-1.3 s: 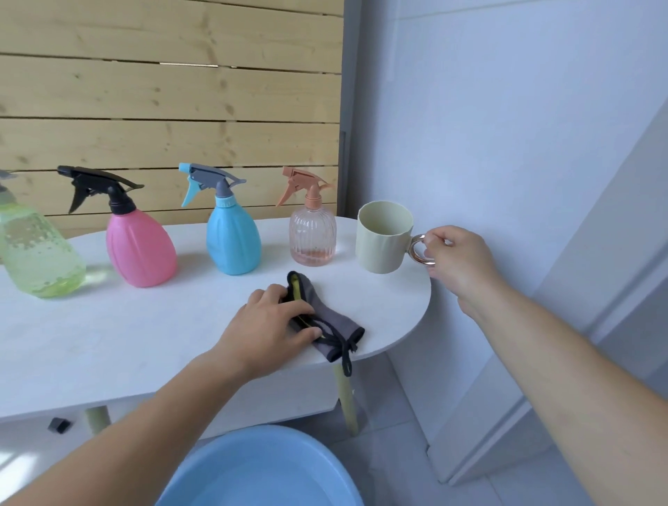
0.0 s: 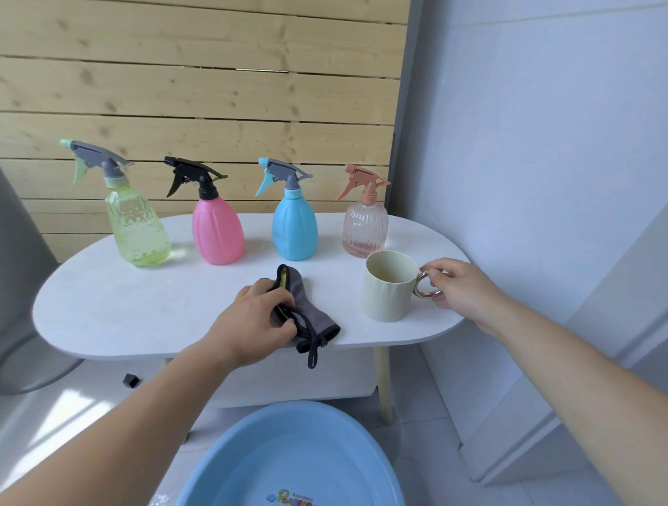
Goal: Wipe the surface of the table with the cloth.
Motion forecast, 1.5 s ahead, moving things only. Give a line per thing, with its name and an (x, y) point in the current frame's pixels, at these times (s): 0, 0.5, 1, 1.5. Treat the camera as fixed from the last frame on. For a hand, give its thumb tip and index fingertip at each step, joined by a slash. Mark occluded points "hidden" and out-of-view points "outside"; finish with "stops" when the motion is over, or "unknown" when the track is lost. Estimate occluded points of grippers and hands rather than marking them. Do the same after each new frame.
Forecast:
dark gray cloth with black trim: (304, 311) (281, 311) (165, 295) (77, 318)
left hand: (291, 322)/(292, 313) (262, 307)/(268, 282) (69, 315)/(65, 302) (42, 312)/(49, 303)
right hand: (430, 269)/(418, 271) (281, 299)/(284, 302) (167, 314)/(157, 291) (119, 320)/(66, 318)

